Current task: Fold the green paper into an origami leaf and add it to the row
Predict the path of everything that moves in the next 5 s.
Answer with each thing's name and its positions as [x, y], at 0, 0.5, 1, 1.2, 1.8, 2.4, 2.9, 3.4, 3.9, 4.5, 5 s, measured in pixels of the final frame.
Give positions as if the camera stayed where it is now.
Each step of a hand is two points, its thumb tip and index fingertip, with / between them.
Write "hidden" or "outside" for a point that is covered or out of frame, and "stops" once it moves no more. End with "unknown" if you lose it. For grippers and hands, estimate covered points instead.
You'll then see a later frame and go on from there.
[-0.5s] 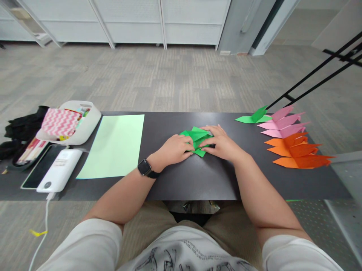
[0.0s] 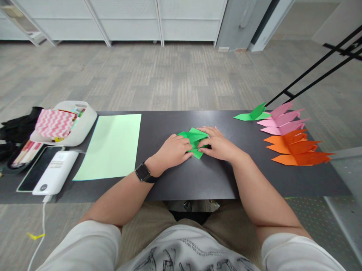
partly folded green paper: [195, 141] [194, 140] [194, 141] [194, 141] [192, 143] [191, 144] [193, 143] [193, 140] [193, 136] [189, 131] [187, 130]
left hand: [192, 155]/[188, 153] [191, 149]/[193, 145] [190, 149]/[194, 144] [190, 150]/[196, 143] [183, 154]/[193, 149] [185, 156]/[192, 152] [185, 150]/[191, 146] [186, 143]/[189, 141] [183, 143]/[188, 138] [187, 147]/[192, 135] [185, 144]/[190, 136]
right hand: [201, 150]/[198, 150] [199, 147]/[198, 147] [197, 146]/[196, 147] [197, 147]/[196, 147] [199, 148]/[197, 148] [198, 149]/[196, 149] [199, 147]/[198, 147] [200, 142]/[201, 143] [202, 137]/[203, 137] [198, 146]/[196, 143] [196, 142]/[191, 136]

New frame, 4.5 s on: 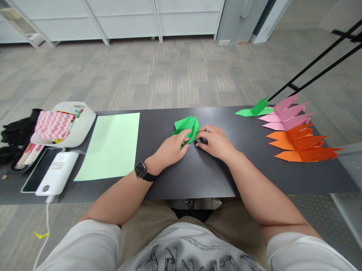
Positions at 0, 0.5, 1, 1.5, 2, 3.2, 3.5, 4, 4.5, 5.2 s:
left hand: [187, 146]/[191, 133] [184, 143]/[190, 134] [177, 149]/[185, 131] [176, 149]/[185, 133] [175, 151]/[185, 138] [189, 150]/[191, 139] [190, 151]/[191, 141] [189, 150]/[191, 143] [187, 151]/[188, 145] [188, 153]/[189, 146]
right hand: [197, 144]/[195, 141] [196, 140]/[190, 134] [193, 142]/[186, 135] [194, 140]/[189, 133] [195, 140]/[188, 133] [196, 140]/[190, 140] [197, 140]/[190, 138] stops

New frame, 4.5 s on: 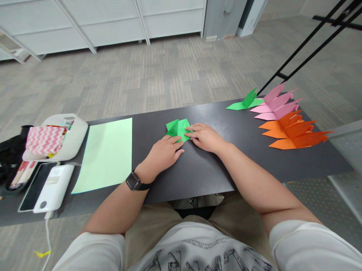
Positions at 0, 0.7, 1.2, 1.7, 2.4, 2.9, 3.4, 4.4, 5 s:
left hand: [182, 151]/[183, 144] [183, 152]/[184, 146] [185, 154]/[186, 143] stops
right hand: [191, 138]/[183, 137] [193, 139]/[185, 136] [195, 134]/[188, 128] [192, 140]/[185, 137] [193, 134]/[187, 129] [188, 134]/[188, 126] [190, 132]/[187, 124] [190, 131]/[188, 125] [190, 140]/[185, 133]

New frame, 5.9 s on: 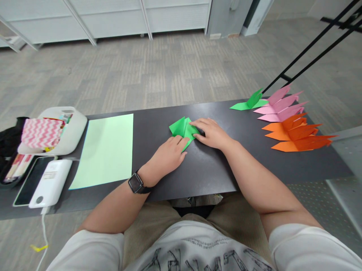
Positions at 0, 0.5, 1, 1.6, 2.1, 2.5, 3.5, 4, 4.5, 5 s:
left hand: [185, 153]/[189, 142] [185, 151]/[192, 144] [185, 152]/[189, 146] [188, 151]/[192, 142] [193, 152]/[193, 142] [190, 152]/[190, 146] [192, 155]/[193, 142] [193, 156]/[192, 143] [192, 153]/[194, 146] [191, 154]/[191, 152]
right hand: [195, 135]/[188, 125] [195, 135]/[188, 123] [193, 138]/[188, 130] [196, 133]/[187, 131] [197, 131]/[187, 131] [194, 134]/[188, 132] [194, 130]/[189, 127] [195, 127]/[190, 124] [192, 132]/[191, 121] [191, 134]/[186, 131]

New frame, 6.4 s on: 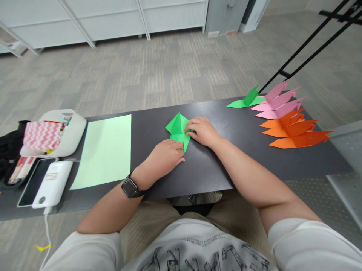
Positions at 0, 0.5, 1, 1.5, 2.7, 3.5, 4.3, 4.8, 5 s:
left hand: [182, 160]/[180, 158] [182, 147]/[190, 144] [180, 152]/[189, 150] [173, 163]/[185, 163] [186, 148]/[187, 140] [185, 148]/[187, 140] [184, 146]/[186, 140] stops
right hand: [187, 133]/[184, 133] [187, 134]/[184, 132] [187, 134]/[184, 133] [187, 134]/[184, 133] [192, 131]/[185, 131] [190, 132]/[187, 132] [190, 140]/[189, 134] [189, 145]/[186, 141] [189, 146]/[187, 143]

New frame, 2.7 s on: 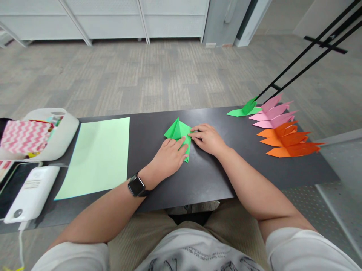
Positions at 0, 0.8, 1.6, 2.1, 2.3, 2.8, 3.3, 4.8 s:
left hand: [187, 155]/[187, 147] [186, 155]/[188, 147] [184, 153]/[187, 146] [185, 153]/[187, 146] [183, 154]/[187, 146] [183, 154]/[188, 146] [183, 154]/[188, 145] [189, 166]/[190, 155]
right hand: [193, 138]/[186, 137] [190, 139]/[187, 138] [190, 147]/[189, 140] [189, 152]/[186, 147] [189, 153]/[187, 149] [189, 158]/[187, 149] [188, 163]/[186, 149] [191, 147]/[187, 139]

